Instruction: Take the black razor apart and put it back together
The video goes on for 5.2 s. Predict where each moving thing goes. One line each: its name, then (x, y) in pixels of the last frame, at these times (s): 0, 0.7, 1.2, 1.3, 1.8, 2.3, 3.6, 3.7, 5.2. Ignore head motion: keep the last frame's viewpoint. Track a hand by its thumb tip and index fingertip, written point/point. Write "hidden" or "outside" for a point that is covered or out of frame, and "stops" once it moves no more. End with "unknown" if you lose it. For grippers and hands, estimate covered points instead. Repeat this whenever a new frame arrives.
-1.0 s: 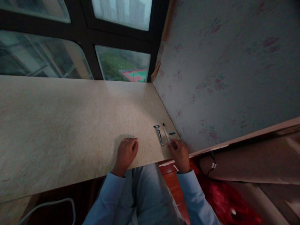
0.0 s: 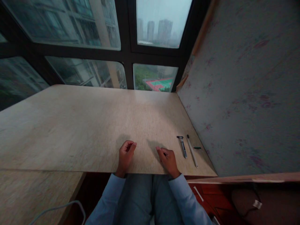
black and green razor cartridge: (197, 148) (197, 148) (197, 148) (197, 148) (197, 148) (197, 148) (198, 147) (197, 147) (129, 140)
left hand: (136, 143)/(135, 146) (140, 145)/(139, 147) (140, 145)/(138, 147) (140, 144)/(138, 147) (139, 144)/(137, 146) (139, 145)/(137, 148) (139, 146)/(136, 147) (139, 146)/(137, 147) (115, 146)/(115, 148)
right hand: (158, 148)/(161, 160) (158, 149)/(159, 161) (159, 149)/(160, 160) (159, 149)/(160, 160) (159, 149)/(159, 159) (158, 154)/(160, 164) (196, 148)/(198, 143) (194, 148)/(196, 143) (128, 142)/(130, 137)

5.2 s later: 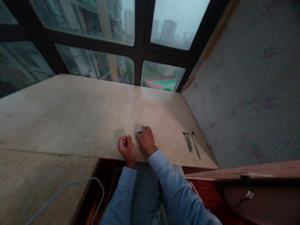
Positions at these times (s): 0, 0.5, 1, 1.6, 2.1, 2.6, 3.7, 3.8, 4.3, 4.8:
white toothbrush with dark bristles: (196, 146) (196, 146) (196, 146) (198, 145) (197, 146) (196, 148) (150, 134) (147, 133) (142, 135) (142, 133)
left hand: (129, 135)/(128, 138) (132, 136)/(132, 138) (143, 138)/(142, 136) (143, 138)/(143, 137) (137, 136)/(135, 130) (139, 135)/(138, 132) stops
right hand: (138, 134)/(140, 129) (150, 135)/(149, 131) (193, 140)/(191, 139) (196, 143)/(193, 143) (194, 145)/(194, 144) (193, 144)/(194, 147) (150, 136)/(152, 136) (146, 135)/(149, 135) (141, 132)/(144, 133) (183, 135)/(182, 134)

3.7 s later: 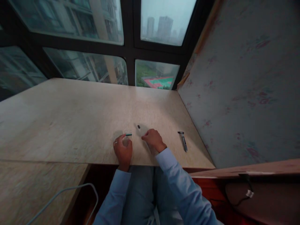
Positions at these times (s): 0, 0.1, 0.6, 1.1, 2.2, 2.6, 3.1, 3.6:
black and silver razor handle: (184, 142) (184, 142) (184, 142) hidden (142, 134) (139, 135) stops
black and green razor cartridge: (181, 133) (181, 133) (181, 133) hidden (141, 127) stops
white toothbrush with dark bristles: (143, 136) (140, 135) (135, 138) stops
left hand: (128, 140)/(126, 135) (128, 139)/(127, 135) (128, 140)/(127, 136) (129, 139)/(128, 135) (128, 143)/(128, 139) (134, 146)/(131, 141) stops
right hand: (143, 138)/(145, 138) (139, 137)/(142, 136) (133, 134)/(138, 135) (178, 136)/(177, 134) (140, 136)/(141, 134) (139, 135)/(139, 132) (141, 138)/(138, 135) (142, 138)/(139, 135)

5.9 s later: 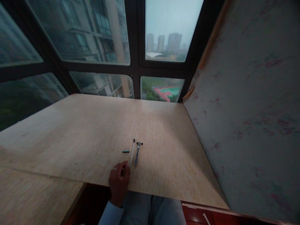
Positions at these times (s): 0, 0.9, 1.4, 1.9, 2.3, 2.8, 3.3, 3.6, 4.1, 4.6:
left hand: (126, 165)/(127, 163) (128, 167)/(129, 165) (129, 167)/(130, 165) (128, 166)/(130, 165) (127, 166)/(129, 165) (127, 166)/(129, 165) (129, 167)/(131, 166) (130, 168)/(132, 167) (129, 169)/(132, 168) (126, 166)/(128, 165)

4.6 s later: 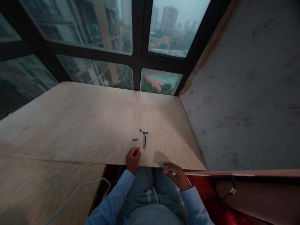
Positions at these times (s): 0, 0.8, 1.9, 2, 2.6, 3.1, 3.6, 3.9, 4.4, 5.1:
black and silver razor handle: (145, 141) (145, 141) (145, 141) (145, 141) (145, 141) (148, 138) (153, 155) (152, 161) (153, 163) (156, 167)
black and green razor cartridge: (145, 133) (145, 133) (145, 133) (145, 133) (145, 133) (151, 133) (154, 142) (154, 147) (155, 154) (159, 158)
left hand: (138, 150)/(140, 149) (135, 143)/(131, 135) (135, 139)/(131, 134) (135, 139)/(131, 134) (138, 138)/(133, 135) (148, 139)/(148, 141) (155, 153)/(155, 148) (152, 154)/(155, 154) (152, 155)/(156, 161) (156, 161)/(158, 166)
right hand: (165, 173)/(162, 170) (166, 155)/(164, 157) (164, 158)/(162, 160) (164, 157)/(162, 159) (163, 156)/(162, 158) (163, 157)/(161, 159) (163, 156)/(161, 159) (164, 158)/(161, 157) (158, 159)/(157, 150) (161, 166)/(160, 156)

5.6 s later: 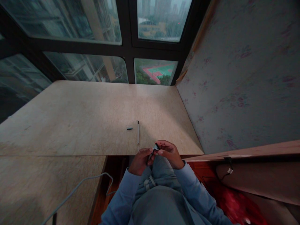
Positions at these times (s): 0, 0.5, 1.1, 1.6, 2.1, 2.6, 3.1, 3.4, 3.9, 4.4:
black and silver razor handle: (152, 154) (148, 153) (154, 145) (164, 138) (177, 132) stops
black and green razor cartridge: (157, 146) (160, 145) (171, 138) (177, 136) (182, 137) (179, 137) (173, 136) (164, 138) (150, 140) (139, 140)
left hand: (153, 149)/(156, 154) (150, 145)/(152, 149) (155, 139)/(157, 138) (166, 132)/(165, 135) (179, 130)/(179, 134) unknown
right hand: (159, 152)/(157, 144) (161, 152)/(159, 142) (171, 142)/(171, 136) (178, 140)/(178, 134) (182, 140)/(183, 135) (179, 140)/(179, 134) (172, 139)/(173, 134) (163, 142)/(164, 136) (155, 140)/(155, 136) (136, 134)/(138, 132)

